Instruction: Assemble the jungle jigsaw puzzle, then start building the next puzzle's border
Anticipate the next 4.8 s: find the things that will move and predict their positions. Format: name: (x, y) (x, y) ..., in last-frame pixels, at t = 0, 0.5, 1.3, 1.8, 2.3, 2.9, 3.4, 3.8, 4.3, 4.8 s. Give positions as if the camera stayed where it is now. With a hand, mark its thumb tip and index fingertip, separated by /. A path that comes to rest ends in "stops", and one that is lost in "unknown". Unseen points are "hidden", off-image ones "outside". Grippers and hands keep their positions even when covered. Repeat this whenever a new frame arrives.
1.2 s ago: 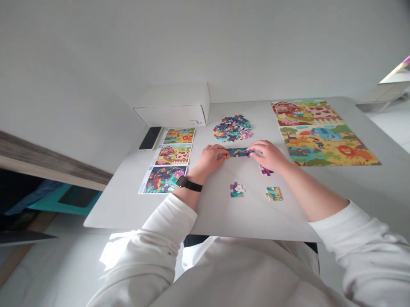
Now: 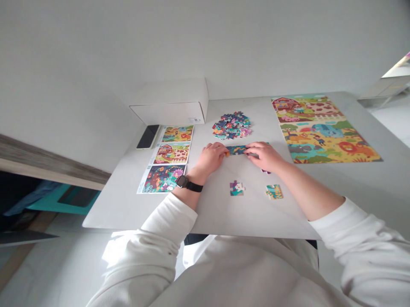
dark blue corner puzzle piece: hidden hidden hidden hidden (224, 118) (223, 118) (253, 132) (244, 151) (240, 163) (239, 151)
left hand: (222, 155)/(228, 153) (218, 155)/(222, 149) (218, 155)/(221, 146) (219, 144)/(223, 145) (221, 142)/(216, 155) (222, 143)/(217, 155) (228, 148)/(225, 155) (234, 152)/(234, 156) (238, 157)/(236, 160) (235, 151)/(231, 155)
right hand: (248, 156)/(242, 154) (248, 156)/(242, 154) (250, 157)/(243, 154) (258, 143)/(252, 136) (224, 122)/(225, 121) (223, 119)/(224, 117) (254, 135)/(256, 130) (247, 150)/(250, 148) (241, 158)/(242, 157) (244, 151)/(247, 156)

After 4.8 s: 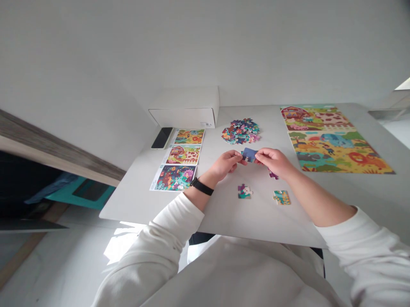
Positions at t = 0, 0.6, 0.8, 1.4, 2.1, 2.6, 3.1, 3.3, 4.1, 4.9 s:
dark blue corner puzzle piece: (249, 155) (249, 154) (250, 155) (243, 156) (214, 154) (213, 154) hidden hidden hidden hidden
left hand: (245, 155)/(240, 159) (245, 157)/(242, 160) (244, 157)/(242, 162) (238, 161)/(239, 150) (211, 158)/(212, 148) (212, 158)/(213, 148) (226, 160)/(228, 154) (228, 159)/(230, 154) (229, 158)/(231, 155) (226, 155)/(229, 151)
right hand: (253, 155)/(255, 160) (254, 154)/(257, 160) (254, 154)/(257, 161) (253, 154)/(254, 161) (260, 151)/(258, 154) (284, 138)/(282, 139) (271, 155)/(265, 153) (272, 156)/(268, 154) (274, 148)/(270, 147) (245, 130)/(244, 125)

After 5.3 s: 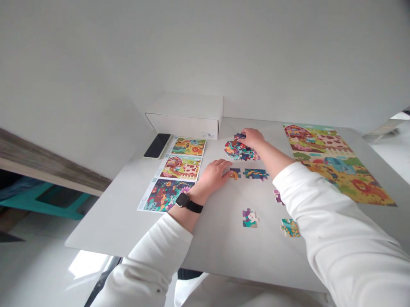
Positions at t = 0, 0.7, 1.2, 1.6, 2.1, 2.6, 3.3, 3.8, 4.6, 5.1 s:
dark purple puzzle piece with red patch: (241, 136) (263, 154) (270, 180) (264, 184) (258, 190) (257, 193) (219, 172) (214, 179) stops
left hand: (231, 171)/(234, 166) (227, 167)/(230, 163) (239, 178)/(241, 178) (240, 178)/(233, 186) (256, 197)/(252, 185) (253, 200)/(257, 187) (218, 178)/(218, 173) (214, 184)/(215, 180) (215, 183)/(216, 177) (215, 183)/(217, 177)
right hand: (239, 140)/(240, 134) (265, 160)/(264, 151) (274, 186)/(271, 179) (269, 189)/(266, 182) (263, 197)/(259, 190) (262, 198)/(257, 192) (268, 195)/(260, 191) stops

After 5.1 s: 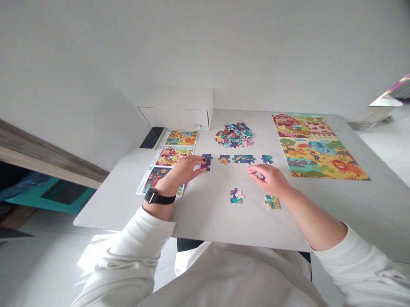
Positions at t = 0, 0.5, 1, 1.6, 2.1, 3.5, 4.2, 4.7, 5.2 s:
teal leaf-patterned puzzle piece: hidden hidden hidden hidden (232, 125) (244, 171) (244, 173) stops
left hand: (205, 169)/(207, 164) (205, 165)/(208, 161) (207, 160)/(209, 164) (208, 161)/(210, 160) (210, 165)/(213, 166) (239, 171)/(234, 173) (238, 174)/(236, 171) stops
right hand: (251, 174)/(245, 172) (259, 167)/(253, 164) (260, 145)/(255, 147) (231, 130)/(236, 124) (233, 124)/(234, 124) (251, 174)/(250, 169) (250, 176)/(250, 173) (253, 176)/(250, 165) (249, 183)/(244, 166)

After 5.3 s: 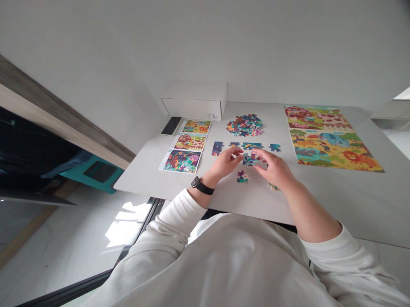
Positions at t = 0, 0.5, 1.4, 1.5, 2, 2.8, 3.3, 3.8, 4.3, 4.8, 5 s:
teal leaf-patterned puzzle piece: (249, 159) (245, 162) (229, 175) (231, 176) (233, 177) (220, 175) stops
left hand: (243, 157)/(243, 153) (246, 170)/(250, 156) (228, 181)/(230, 171) (231, 183)/(234, 174) (231, 181)/(234, 177) (219, 178)/(223, 175) (220, 159)/(222, 159) (222, 136)/(221, 143) (219, 137)/(215, 148) (221, 140)/(219, 150) (221, 140)/(220, 150)
right hand: (255, 166)/(250, 150) (253, 168)/(248, 152) (248, 179)/(244, 175) (248, 181)/(243, 177) (248, 181)/(243, 178) (246, 183)/(242, 178) (246, 178)/(243, 174) (265, 156)/(261, 155) (246, 131)/(246, 125) (234, 134)/(234, 126) (244, 129)/(243, 123)

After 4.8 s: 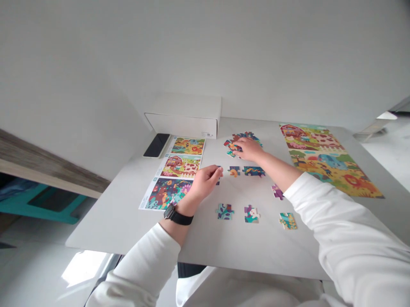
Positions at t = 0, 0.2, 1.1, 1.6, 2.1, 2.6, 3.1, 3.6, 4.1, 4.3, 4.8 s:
red and teal puzzle piece: hidden hidden (227, 144) (254, 160) (260, 192) (250, 200) (222, 194) (223, 192) (206, 181) (209, 186) (212, 187)
left hand: (223, 168)/(220, 179) (223, 169)/(221, 179) (222, 168)/(221, 178) (228, 174)/(226, 178) (245, 189)/(240, 193) (250, 199)/(243, 200) (221, 194)/(215, 194) (220, 193)/(215, 194) (201, 179)/(198, 182) (206, 186)/(203, 188) (208, 188)/(204, 188)
right hand: (233, 154)/(231, 145) (243, 148)/(240, 142) (228, 143)/(222, 136) (253, 157)/(252, 148) (262, 187)/(262, 174) (253, 194)/(251, 180) (257, 195)/(252, 185) (257, 196)/(252, 188) (256, 197)/(250, 188) (256, 197)/(251, 188) (255, 199)/(248, 191)

